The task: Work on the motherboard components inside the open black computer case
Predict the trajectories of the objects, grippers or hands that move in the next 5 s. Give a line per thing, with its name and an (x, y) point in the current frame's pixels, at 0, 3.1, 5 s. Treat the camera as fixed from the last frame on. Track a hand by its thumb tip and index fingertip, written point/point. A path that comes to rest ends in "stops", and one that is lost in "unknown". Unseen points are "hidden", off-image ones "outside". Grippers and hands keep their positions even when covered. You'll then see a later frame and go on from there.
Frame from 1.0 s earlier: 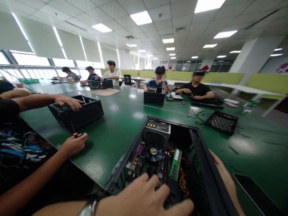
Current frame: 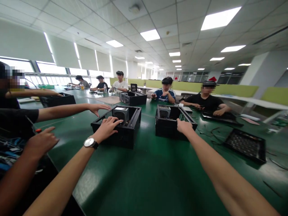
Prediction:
black computer case with green RAM stick: (118, 124) (51, 101) (51, 101)
black computer case with dark fan: (175, 122) (174, 166) (81, 125)
left hand: (119, 129)/(123, 121) (163, 199)/(174, 190) (152, 161)/(158, 159)
right hand: (175, 124)/(177, 121) (212, 157)/(216, 151) (169, 162)/(166, 152)

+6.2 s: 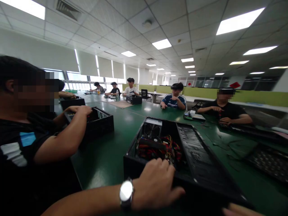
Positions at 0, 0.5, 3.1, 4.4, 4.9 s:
large black computer case with drive cage: (178, 162) (159, 194) (159, 164) (100, 130) (100, 130)
left hand: (182, 187)/(172, 175) (159, 170)/(169, 161) (137, 195)/(147, 171) (166, 176)/(172, 172) (167, 185)/(172, 181)

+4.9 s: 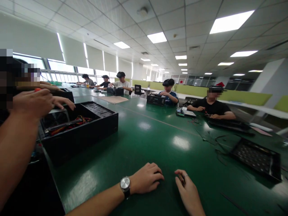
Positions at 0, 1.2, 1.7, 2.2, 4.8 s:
black computer case with turquoise fan: (157, 100) (157, 100) (165, 132) hidden (128, 200)
small flat processor chips: (181, 178) (190, 182) (192, 215) outside hidden
left hand: (159, 185)/(164, 180) (159, 156)/(162, 149) (165, 132)/(159, 132) outside (132, 214)/(160, 208)
right hand: (177, 176)/(175, 173) (184, 176)/(183, 174) (189, 213)/(184, 203) outside/(208, 197) (207, 208)/(201, 190)

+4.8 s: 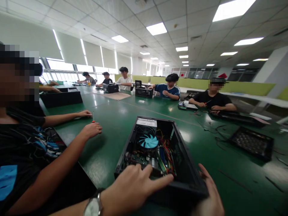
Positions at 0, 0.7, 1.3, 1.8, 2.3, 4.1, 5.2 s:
black computer case with turquoise fan: (158, 156) (76, 96) stops
black computer case with blue fan: (144, 92) (144, 92) (144, 92) (144, 92) (144, 92) (175, 172) (168, 164)
small flat processor chips: hidden (163, 145) (173, 156) (182, 167) hidden hidden hidden
left hand: (150, 182)/(172, 175) (156, 150)/(161, 145) (171, 166)/(174, 162) (171, 167)/(174, 162) (170, 166)/(174, 162) (150, 158)/(172, 156) (147, 144)/(169, 142)
right hand: (208, 177)/(203, 167) (160, 141)/(161, 139) unknown

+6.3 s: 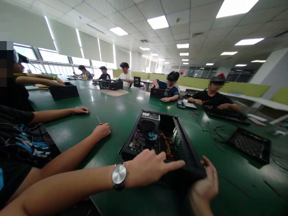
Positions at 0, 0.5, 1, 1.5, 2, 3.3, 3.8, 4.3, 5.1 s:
black computer case with blue fan: (160, 147) (133, 117) (53, 95) stops
black computer case with grey power supply: (161, 93) (161, 93) (161, 93) (161, 93) (161, 93) (162, 113) (161, 130) (166, 170) (165, 171)
left hand: (165, 167)/(185, 161) (146, 137)/(154, 127) (168, 171)/(176, 161) (164, 169)/(172, 158) (163, 169)/(169, 161) (160, 112)/(158, 110) (168, 141)/(162, 136) (152, 164)/(163, 149) (152, 137)/(166, 115)
right hand: (208, 167)/(206, 159) (156, 121)/(158, 120) (177, 156)/(172, 154) (172, 157)/(169, 155) (172, 157)/(168, 154) (174, 182)/(166, 180) unknown

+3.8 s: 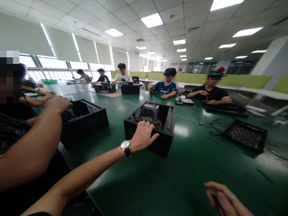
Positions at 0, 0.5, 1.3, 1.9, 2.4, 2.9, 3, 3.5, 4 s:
black computer case with grey power supply: (151, 125) (156, 162) (156, 163) (156, 163) (156, 163) (156, 163) (161, 162) (124, 131) (113, 119)
CPU cooler with fan: hidden hidden (142, 124) (150, 136) (156, 141) (155, 147) stops
left hand: (159, 135)/(154, 131) (144, 157)/(155, 143) (141, 132)/(154, 110) (144, 147)/(160, 133) (149, 149)/(165, 136) (159, 166)/(156, 152) (160, 202)/(155, 174) (114, 142)/(115, 137) (133, 132)/(136, 124)

